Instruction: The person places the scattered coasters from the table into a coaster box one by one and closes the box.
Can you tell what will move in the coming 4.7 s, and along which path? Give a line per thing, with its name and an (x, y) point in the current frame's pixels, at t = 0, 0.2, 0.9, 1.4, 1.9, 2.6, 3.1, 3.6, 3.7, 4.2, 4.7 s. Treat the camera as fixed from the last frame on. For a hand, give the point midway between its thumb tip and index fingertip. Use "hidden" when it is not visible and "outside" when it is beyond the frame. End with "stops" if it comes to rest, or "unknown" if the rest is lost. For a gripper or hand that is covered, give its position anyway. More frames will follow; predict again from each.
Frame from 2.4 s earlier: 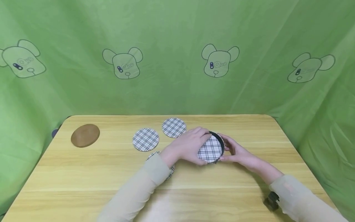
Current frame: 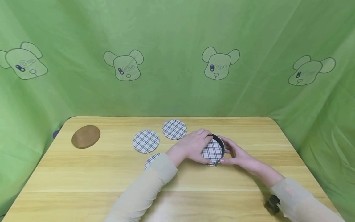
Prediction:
left hand: (220, 148) (219, 148) (214, 148) (206, 148) (195, 153) (186, 160) (180, 164) (176, 166) (175, 167) stops

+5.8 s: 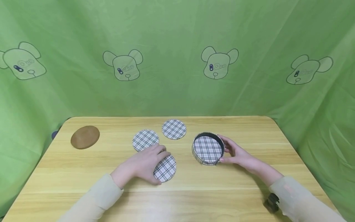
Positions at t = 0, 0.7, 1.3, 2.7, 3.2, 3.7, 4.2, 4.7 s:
round plaid coaster: (162, 166) (169, 162) (179, 158) (204, 150) (208, 148) stops
left hand: (175, 166) (182, 161) (190, 156) (213, 149) (218, 147) (221, 147) stops

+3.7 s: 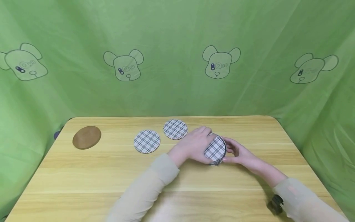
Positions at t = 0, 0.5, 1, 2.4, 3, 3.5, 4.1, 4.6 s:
left hand: (223, 148) (223, 149) (223, 148) (213, 145) (200, 141) (190, 140) (182, 140) (175, 139)

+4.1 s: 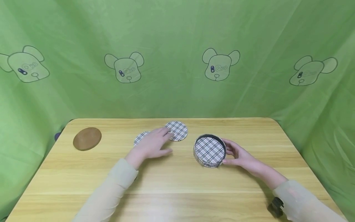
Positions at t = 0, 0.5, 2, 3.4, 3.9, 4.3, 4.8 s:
round plaid coaster: (145, 141) (145, 141) (147, 142) (149, 143) (154, 142) (159, 141) (166, 141)
left hand: (182, 141) (175, 140) (161, 143) (162, 141) (166, 141) (172, 140) (178, 139)

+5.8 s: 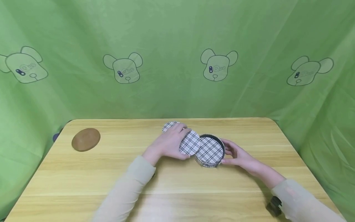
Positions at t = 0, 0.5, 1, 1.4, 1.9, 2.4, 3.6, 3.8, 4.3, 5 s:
round plaid coaster: (188, 142) (198, 145) (208, 147) (211, 149) (213, 150) (211, 151) stops
left hand: (199, 142) (207, 144) (216, 146) (218, 146) (221, 149) (220, 150) (220, 147) (218, 145) (211, 141) (202, 136)

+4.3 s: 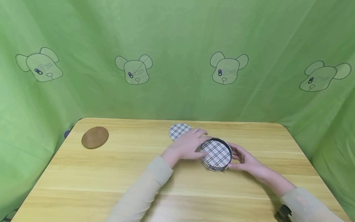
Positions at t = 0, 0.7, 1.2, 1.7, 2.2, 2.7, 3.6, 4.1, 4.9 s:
round plaid coaster: (181, 133) (181, 133) (181, 133) (181, 133) (181, 133) (182, 133) (182, 134) (181, 134) (189, 134)
left hand: (218, 144) (209, 139) (202, 137) (196, 136) (194, 134) (195, 134) (190, 133) (190, 133) (197, 134)

